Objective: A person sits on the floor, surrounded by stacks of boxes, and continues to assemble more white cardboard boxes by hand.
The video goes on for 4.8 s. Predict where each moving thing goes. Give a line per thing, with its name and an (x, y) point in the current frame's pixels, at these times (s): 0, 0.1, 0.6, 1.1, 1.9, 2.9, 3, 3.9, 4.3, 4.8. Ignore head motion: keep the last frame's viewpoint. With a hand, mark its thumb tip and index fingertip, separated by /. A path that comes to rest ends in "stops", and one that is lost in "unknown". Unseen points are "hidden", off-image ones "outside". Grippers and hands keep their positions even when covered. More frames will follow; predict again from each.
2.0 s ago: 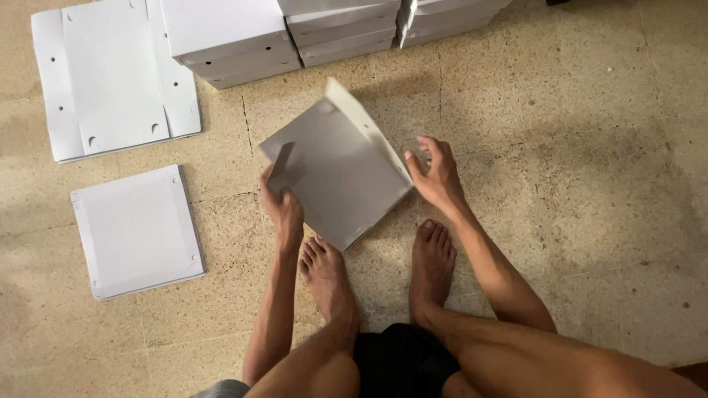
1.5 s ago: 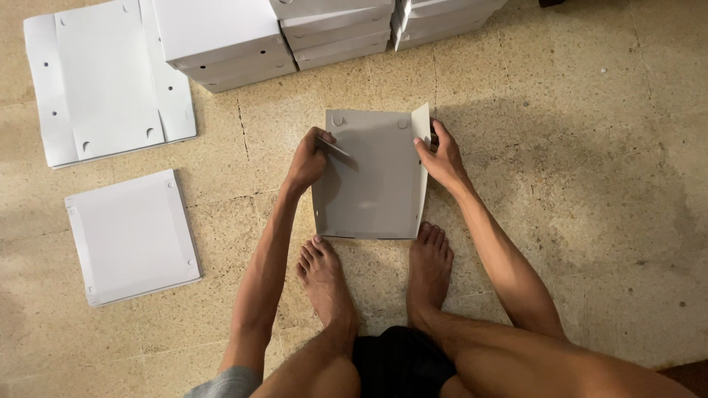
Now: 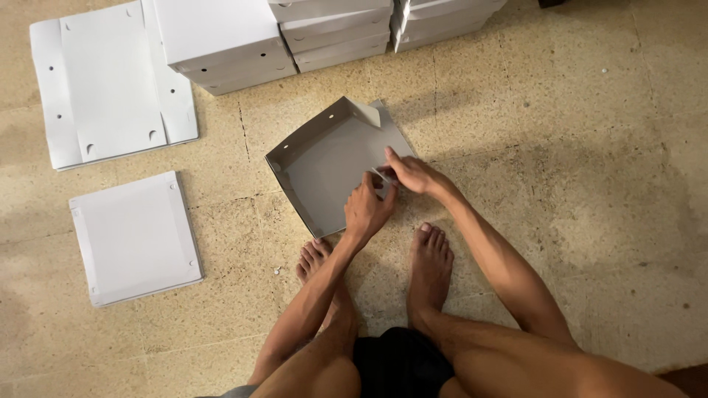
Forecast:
open cardboard box base with grey interior: (335, 168) (336, 167) (334, 168) (338, 167) (337, 169) (340, 168) (339, 169) (326, 168) (321, 169) (317, 172)
left hand: (397, 183)/(380, 185) (395, 182)/(382, 190) (393, 179)/(357, 147) (396, 174)/(370, 164) (394, 179)/(386, 181) (394, 187)/(392, 186) (392, 187)/(391, 186) (372, 192)/(372, 201) (370, 196)/(368, 209) (367, 197)/(363, 211)
right hand: (390, 152)/(390, 177) (384, 137)/(391, 148) (366, 148)/(364, 151) (407, 170)/(422, 156) (397, 160)/(414, 159) (399, 188)/(404, 181) (397, 190)/(402, 181) (375, 198)/(381, 190) (372, 201)/(377, 193) (369, 200)/(372, 194)

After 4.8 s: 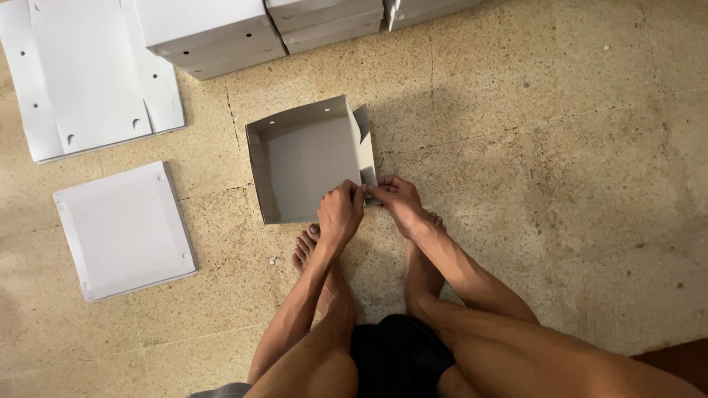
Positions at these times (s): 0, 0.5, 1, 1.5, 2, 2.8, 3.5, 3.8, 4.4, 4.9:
open cardboard box base with grey interior: (310, 160) (302, 164) (294, 166) (296, 166) (300, 167) (304, 169) stops
left hand: (361, 185)/(358, 199) (360, 190)/(357, 198) (354, 193)/(353, 181) (355, 192)/(356, 182) (350, 170)/(350, 169) (348, 128)/(349, 130) (349, 137)/(352, 138) (348, 139)/(352, 141) (354, 146)/(354, 146) (358, 152)/(363, 146)
right hand: (364, 189)/(367, 182) (362, 189)/(366, 180) (360, 191)/(360, 188) (364, 191)/(364, 192) (363, 196)/(372, 202) (356, 137)/(366, 142) (351, 137)/(357, 145) (349, 137)/(359, 148) (352, 141)/(359, 151) (361, 142)/(357, 157)

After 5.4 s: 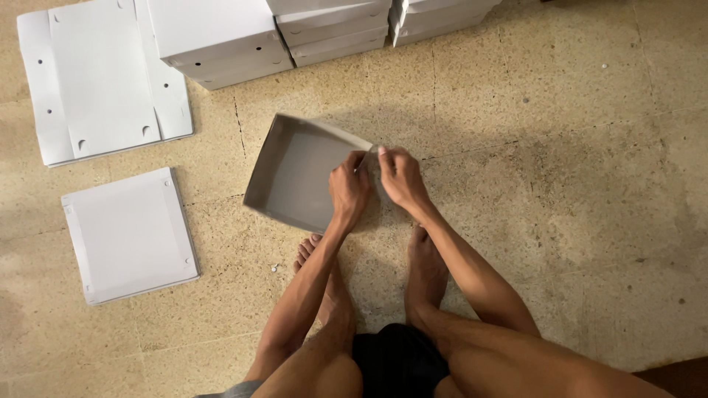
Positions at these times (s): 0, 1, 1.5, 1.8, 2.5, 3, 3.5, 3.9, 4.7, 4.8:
open cardboard box base with grey interior: (310, 175) (325, 148) (332, 145) (332, 145) (332, 142) (333, 143) (333, 142) (333, 144) (340, 143) (340, 142)
left hand: (368, 166)/(372, 159) (355, 192)/(334, 181) (319, 207)/(291, 174) (313, 203)/(295, 173) (313, 201)/(299, 175) (314, 204)/(295, 176) (306, 204)/(295, 175) (290, 130)/(263, 119) (305, 136)/(277, 109) (295, 128)/(269, 104)
right hand: (380, 152)/(378, 160) (380, 190)/(379, 188) (378, 185)/(383, 157) (377, 185)/(379, 159) (377, 182)/(379, 160) (372, 190)/(383, 161) (375, 193)/(384, 158) (386, 118)/(398, 103) (367, 112)/(378, 93) (368, 111)/(378, 90)

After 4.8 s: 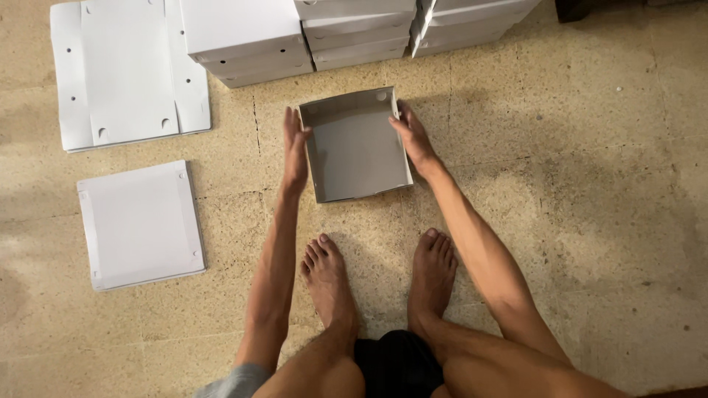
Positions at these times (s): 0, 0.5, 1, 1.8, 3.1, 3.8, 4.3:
open cardboard box base with grey interior: (355, 145) (361, 158) stops
left hand: (313, 127)/(290, 103) (315, 118)/(321, 113) (318, 123)/(321, 114) (318, 207)/(294, 171) (242, 181)/(220, 163) (178, 174)/(160, 162) (170, 175)/(155, 160)
right hand: (386, 116)/(396, 96) (391, 105)/(384, 102) (388, 113)/(386, 107) (423, 180)/(415, 153) (407, 221)/(418, 173) stops

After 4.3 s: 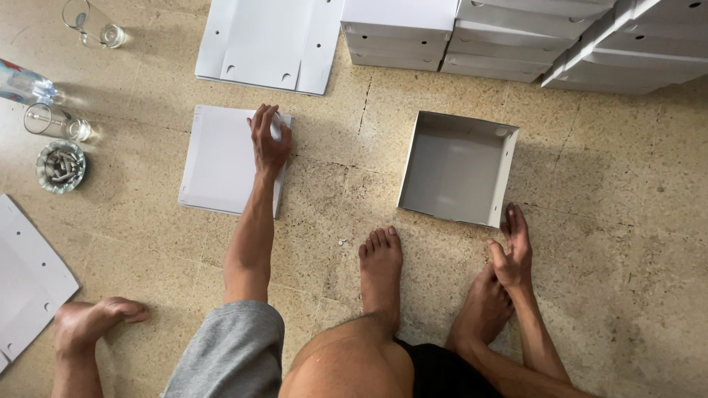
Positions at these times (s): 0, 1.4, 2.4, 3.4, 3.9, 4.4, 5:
open cardboard box base with grey interior: (458, 169) (458, 169) (458, 169) (458, 169) (367, 161) (363, 167) (363, 167)
square white cardboard lid sheet: (234, 160) (226, 121) (523, 158) (515, 186) (513, 202) (495, 198) (479, 194)
left hand: (283, 125)/(276, 108) (101, 151)/(115, 174) (555, 237)/(547, 190) (447, 151)/(434, 120) (329, 172)/(325, 166) (476, 154)/(486, 131) (551, 151)/(560, 145)
right hand: (489, 241)/(517, 207) (459, 194)/(461, 170) (544, 240)/(550, 202) (605, 237)/(607, 211) (601, 235)/(609, 211) (548, 210)/(558, 197) (556, 180)/(549, 181)

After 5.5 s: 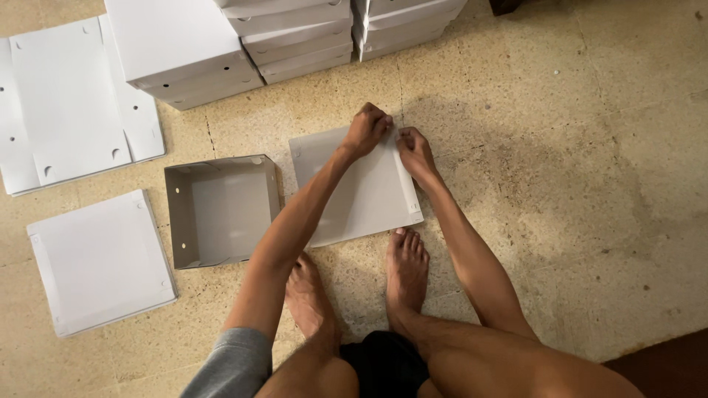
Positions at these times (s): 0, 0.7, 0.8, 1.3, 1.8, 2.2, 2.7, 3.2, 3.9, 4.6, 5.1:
square white cardboard lid sheet: (355, 184) (351, 185) (351, 185) (348, 187) (349, 188) (349, 188) (349, 189) (349, 189) (348, 187) (371, 123) (366, 137)
left hand: (389, 118)/(391, 122) (386, 136)/(385, 130) (384, 135)/(383, 130) (381, 138)/(381, 131) (382, 139)/(382, 132) (382, 138)/(383, 131) (383, 137)/(384, 137) (381, 137)/(384, 137) (386, 138)/(383, 136) (409, 113)/(403, 105) (408, 121)/(410, 114)
right hand: (400, 137)/(396, 136) (390, 133)/(388, 133) (390, 132)/(388, 132) (386, 131)/(384, 131) (384, 134)/(383, 135) (386, 139)/(382, 136) (385, 137)/(384, 138) (383, 136)/(384, 138) (385, 134)/(379, 139) (416, 97)/(417, 94) (414, 106)/(412, 107)

